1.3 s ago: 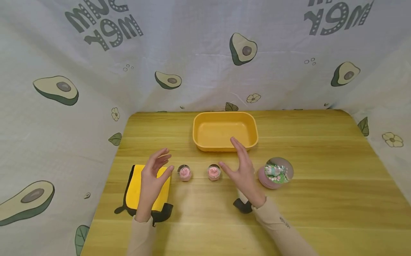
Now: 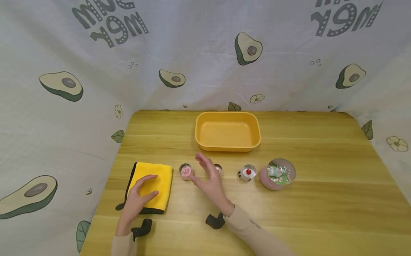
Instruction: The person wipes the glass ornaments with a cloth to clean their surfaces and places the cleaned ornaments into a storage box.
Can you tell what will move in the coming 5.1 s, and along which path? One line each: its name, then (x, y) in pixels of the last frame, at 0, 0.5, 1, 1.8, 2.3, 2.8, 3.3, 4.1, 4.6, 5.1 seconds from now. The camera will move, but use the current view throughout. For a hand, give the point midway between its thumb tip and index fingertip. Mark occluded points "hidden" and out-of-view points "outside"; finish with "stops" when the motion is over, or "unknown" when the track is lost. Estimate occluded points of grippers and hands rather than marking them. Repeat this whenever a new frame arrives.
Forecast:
yellow cloth with dark trim: (150, 187) (150, 187) (150, 187) (152, 187) (166, 183) (180, 176) (191, 172) (207, 172) (212, 176) (212, 176)
small snow globe with pink hexagonal base: (186, 171) (186, 171) (186, 171) (186, 171) (191, 172) (208, 169) (220, 169) (223, 170) (224, 170) (223, 174)
left hand: (163, 185) (166, 186) (169, 186) (169, 187) (172, 179) (184, 172) (196, 167) (213, 162) (225, 167) (224, 170)
right hand: (201, 166) (194, 169) (192, 170) (191, 172) (195, 172) (212, 169) (227, 170) (232, 176) stops

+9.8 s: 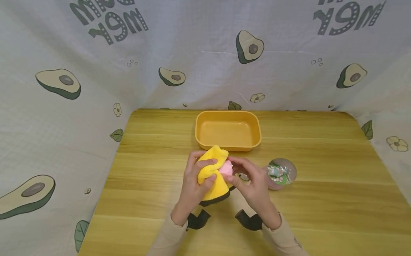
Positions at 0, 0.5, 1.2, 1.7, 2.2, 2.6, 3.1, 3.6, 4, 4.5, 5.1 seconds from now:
yellow cloth with dark trim: (213, 176) (210, 177) (207, 174) (208, 178) (211, 175) (210, 172) (201, 166) (202, 167) (204, 169) (205, 170) (208, 173)
small snow globe with pink hexagonal base: (224, 169) (221, 170) (218, 166) (219, 170) (222, 169) (223, 172) (226, 162) (235, 162) (236, 163) (227, 164) (221, 170)
left hand: (224, 169) (220, 163) (216, 160) (217, 162) (222, 169) (222, 169) (205, 158) (205, 158) (208, 159) (211, 159) (217, 161)
right hand: (235, 169) (230, 175) (230, 168) (230, 174) (232, 167) (235, 169) (242, 166) (240, 164) (241, 164) (240, 167) (234, 177)

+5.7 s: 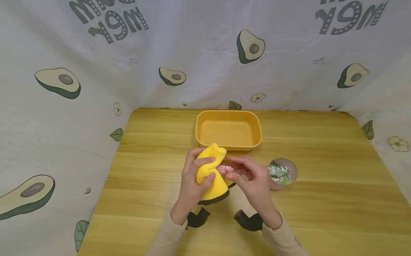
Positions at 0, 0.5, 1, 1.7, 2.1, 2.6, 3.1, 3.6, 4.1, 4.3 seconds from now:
left hand: (222, 167) (220, 165) (218, 164) (221, 166) (216, 161) (222, 169) (216, 161) (223, 169) (213, 161) (217, 166)
right hand: (235, 167) (234, 172) (231, 167) (232, 171) (229, 176) (234, 169) (229, 176) (234, 171) (228, 174) (231, 173)

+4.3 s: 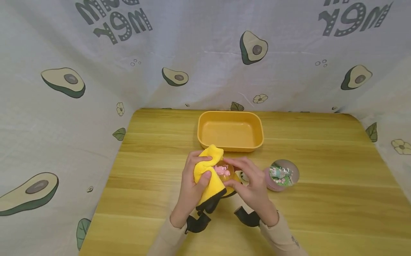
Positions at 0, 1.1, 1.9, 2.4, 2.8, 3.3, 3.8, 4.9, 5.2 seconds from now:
yellow cloth with dark trim: (209, 177) (206, 173) (191, 175) (186, 177) (184, 179) (183, 180) stops
small snow globe with pink hexagonal base: (222, 171) (220, 164) (217, 159) (222, 139) (221, 124) (215, 119) (212, 121) (211, 124) (208, 124)
left hand: (219, 166) (217, 168) (197, 166) (190, 168) (189, 169) stops
right hand: (232, 173) (225, 163) (223, 154) (227, 133) (227, 117) (220, 112) (219, 115) (217, 118) (216, 120)

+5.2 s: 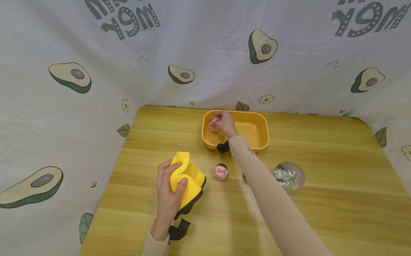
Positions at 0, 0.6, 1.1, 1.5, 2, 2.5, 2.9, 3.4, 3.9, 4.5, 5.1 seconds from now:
right hand: (221, 119) (224, 119) (230, 117) (236, 120) (241, 133) (240, 153) (235, 167) (233, 170) (230, 172) (229, 174) (234, 170)

